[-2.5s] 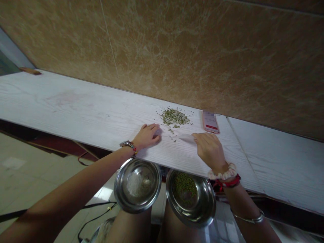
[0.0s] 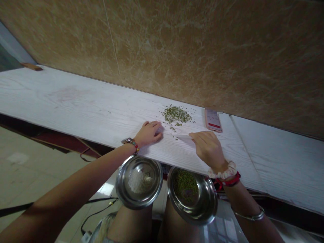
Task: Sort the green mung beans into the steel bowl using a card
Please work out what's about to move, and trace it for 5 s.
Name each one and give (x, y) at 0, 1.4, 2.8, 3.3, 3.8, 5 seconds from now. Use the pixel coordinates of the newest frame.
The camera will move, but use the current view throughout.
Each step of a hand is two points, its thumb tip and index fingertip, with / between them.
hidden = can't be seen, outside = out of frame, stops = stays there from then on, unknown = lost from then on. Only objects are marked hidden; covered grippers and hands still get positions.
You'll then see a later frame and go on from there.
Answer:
white card: (185, 139) (190, 145) (190, 145) (190, 146) (188, 150) (184, 162)
small batch of green mung beans: (176, 138) (179, 145) (177, 149) (178, 150) (177, 150) hidden
left hand: (161, 134)/(162, 127) (160, 134)/(162, 127) (160, 133)/(162, 127) (162, 137)/(164, 131) (161, 136)/(164, 130) (162, 139)/(166, 134)
right hand: (196, 138)/(186, 136) (201, 143)/(193, 143) (203, 145)/(195, 143) (202, 145)/(194, 143) (201, 149)/(190, 147) (199, 160)/(190, 161)

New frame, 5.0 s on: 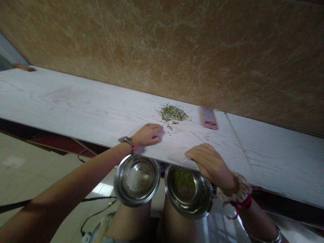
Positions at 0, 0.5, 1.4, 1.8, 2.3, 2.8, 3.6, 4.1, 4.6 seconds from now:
white card: (180, 159) (186, 151) (182, 136) (180, 138) (189, 127) (184, 122) (182, 130) (185, 132) (184, 131)
small batch of green mung beans: hidden hidden hidden hidden hidden (175, 122) (172, 128) (172, 130) (173, 132)
left hand: (160, 137)/(163, 132) (159, 135)/(161, 128) (159, 134)/(160, 128) (159, 134)/(161, 128) (158, 134)/(161, 128) (154, 129)/(155, 123) stops
right hand: (195, 157)/(185, 157) (200, 151)/(190, 149) (193, 137)/(186, 135) (190, 141)/(183, 138) (196, 128)/(191, 126) (192, 122)/(186, 121) (191, 128)/(184, 128) (195, 130)/(188, 130) (194, 131)/(187, 131)

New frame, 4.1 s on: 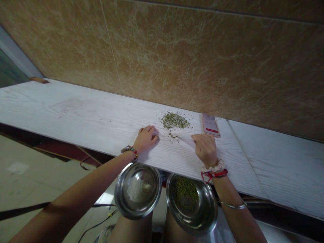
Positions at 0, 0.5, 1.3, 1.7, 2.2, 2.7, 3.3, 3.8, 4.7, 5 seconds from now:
white card: (186, 140) (186, 139) (186, 150) (188, 152) (189, 154) (187, 152) (189, 154) (192, 153) (188, 145) (186, 148)
small batch of green mung beans: (174, 138) (174, 140) (172, 142) (174, 144) (175, 146) (175, 146) stops
right hand: (196, 139)/(189, 138) (196, 139)/(188, 139) (200, 150)/(191, 150) (203, 156)/(191, 153) (204, 157)/(194, 155) (204, 157)/(191, 152) (205, 157)/(193, 152) (207, 157)/(196, 154) (201, 149)/(194, 147) (201, 150)/(192, 149)

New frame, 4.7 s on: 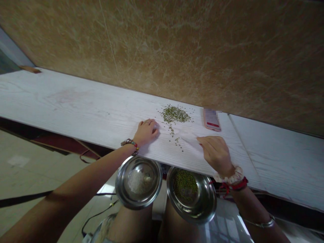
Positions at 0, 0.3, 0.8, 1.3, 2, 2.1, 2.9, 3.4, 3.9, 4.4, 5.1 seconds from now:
white card: (190, 139) (188, 141) (190, 147) (193, 142) (189, 148) (189, 147) (190, 147) (192, 144) (189, 144) (188, 143) (188, 140)
right hand: (203, 142)/(196, 141) (202, 144)/(193, 143) (206, 148)/(195, 146) (206, 143)/(198, 140) (206, 152)/(193, 146) (205, 151)/(192, 146) (207, 150)/(195, 147) (206, 147)/(197, 145) (202, 146)/(194, 145) (201, 145)/(193, 144) (201, 142)/(192, 139)

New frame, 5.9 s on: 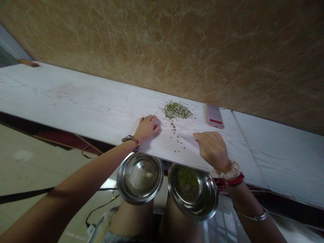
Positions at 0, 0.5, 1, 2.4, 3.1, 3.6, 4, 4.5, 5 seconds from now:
right hand: (201, 139)/(191, 136) (200, 136)/(192, 133) (200, 136)/(191, 134) (207, 145)/(195, 143) (202, 140)/(194, 137) (200, 137)/(193, 135) (200, 136)/(192, 133) stops

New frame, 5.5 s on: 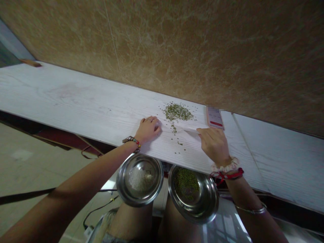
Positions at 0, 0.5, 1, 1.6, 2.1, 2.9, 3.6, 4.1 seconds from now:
left hand: (158, 127)/(158, 123) (158, 127)/(159, 123) (158, 127)/(159, 123) (158, 127)/(159, 123) (158, 128)/(159, 124) (161, 134)/(163, 129) (150, 136)/(155, 127) (151, 136)/(155, 127)
right hand: (201, 133)/(194, 131) (200, 132)/(194, 130) (200, 130)/(193, 128) (198, 135)/(190, 134) (199, 138)/(192, 136) (196, 133)/(188, 132) (196, 135)/(187, 133) (196, 132)/(189, 131)

